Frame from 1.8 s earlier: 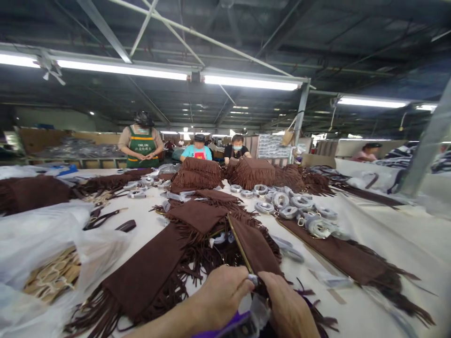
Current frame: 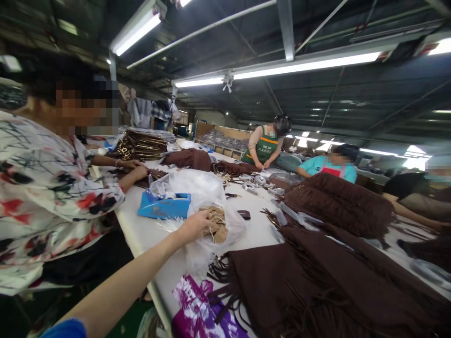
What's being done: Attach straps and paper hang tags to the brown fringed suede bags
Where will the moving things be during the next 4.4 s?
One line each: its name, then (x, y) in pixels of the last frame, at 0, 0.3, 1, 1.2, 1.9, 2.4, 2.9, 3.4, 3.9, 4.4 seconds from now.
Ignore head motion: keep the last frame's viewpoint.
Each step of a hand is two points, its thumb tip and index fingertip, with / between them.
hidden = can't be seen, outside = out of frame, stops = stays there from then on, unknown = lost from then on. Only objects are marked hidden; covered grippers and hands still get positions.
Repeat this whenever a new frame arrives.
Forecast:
brown paper hang tag with string: hidden (212, 226) (256, 245) (316, 328) hidden hidden hidden hidden hidden hidden
left hand: (208, 229)/(214, 231) (215, 227)/(214, 230) (319, 220)/(303, 221) (419, 299)/(384, 288) unknown

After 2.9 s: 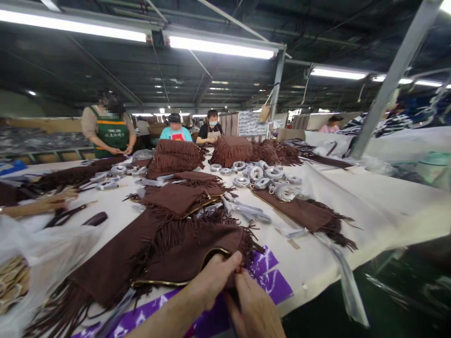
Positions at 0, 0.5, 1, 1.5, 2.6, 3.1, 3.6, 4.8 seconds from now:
brown fringed suede bag: (194, 252) (195, 255) (205, 251) (205, 252) (195, 255) stops
brown paper hang tag with string: hidden hidden hidden hidden (257, 319) (258, 327) hidden (273, 312)
left hand: (243, 256)/(246, 263) (212, 290)/(209, 299) (223, 271)/(214, 294) (221, 291)/(235, 275) (230, 274)/(238, 277) (223, 278)/(225, 294) (220, 255)/(219, 274) (235, 275)/(235, 279)
right hand: (235, 291)/(228, 284) (240, 295)/(236, 292) (241, 278)/(234, 285) (240, 273)/(236, 289) (239, 277)/(233, 286) (245, 289)/(236, 285) (242, 284)/(237, 285) (247, 268)/(251, 276)

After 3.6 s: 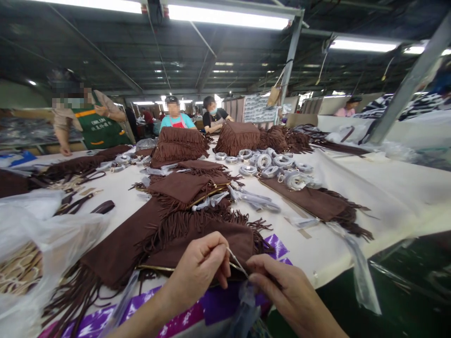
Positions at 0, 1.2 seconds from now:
left hand: (229, 245)/(228, 264) (245, 266)/(245, 269)
right hand: (252, 274)/(246, 275) (258, 259)/(261, 267)

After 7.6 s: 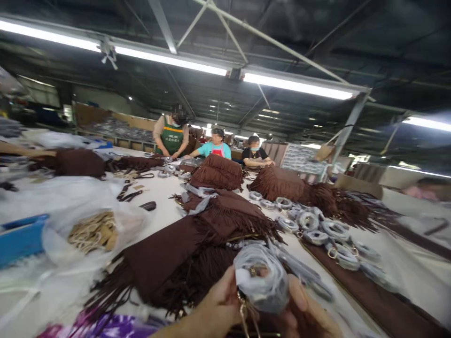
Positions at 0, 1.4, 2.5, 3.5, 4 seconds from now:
brown fringed suede bag: (225, 280) (225, 280) (225, 280) (256, 291) (255, 283)
coiled plastic-wrapped strap: (261, 277) (221, 289) (230, 311) outside outside
left hand: (255, 309)/(251, 272) (231, 307)/(239, 291) (236, 325)/outside (236, 284)/(233, 292) (235, 272)/(235, 279)
right hand: (296, 287)/(293, 303) (238, 307)/(243, 330) (241, 337)/outside outside (276, 310)/(284, 325)

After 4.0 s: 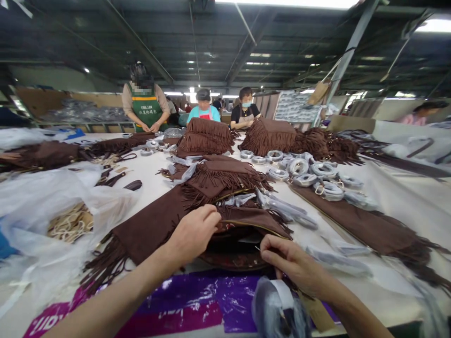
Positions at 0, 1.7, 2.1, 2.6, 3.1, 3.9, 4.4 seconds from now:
brown fringed suede bag: (238, 233) (234, 233) (232, 231) (232, 226) (230, 227) (229, 225) (228, 230)
coiled plastic-wrapped strap: (280, 311) (286, 294) (285, 290) (283, 281) (276, 271) stops
left hand: (218, 228)/(219, 234) (255, 236)/(266, 225) (253, 231)/(266, 221) (256, 229)/(262, 235) (280, 236)/(271, 237) (278, 233)/(269, 235) (277, 230)/(270, 225)
right hand: (258, 251)/(266, 259) (271, 233)/(268, 236) (266, 231)/(263, 232) (275, 230)/(274, 235) (277, 211)/(273, 215) (284, 218)/(280, 217) (281, 221)/(279, 226)

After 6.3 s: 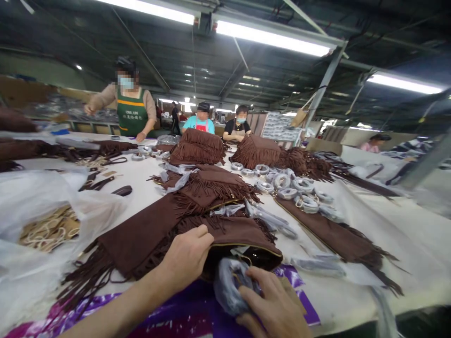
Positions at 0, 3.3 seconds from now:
left hand: (208, 243)/(208, 254) (153, 153)/(151, 150)

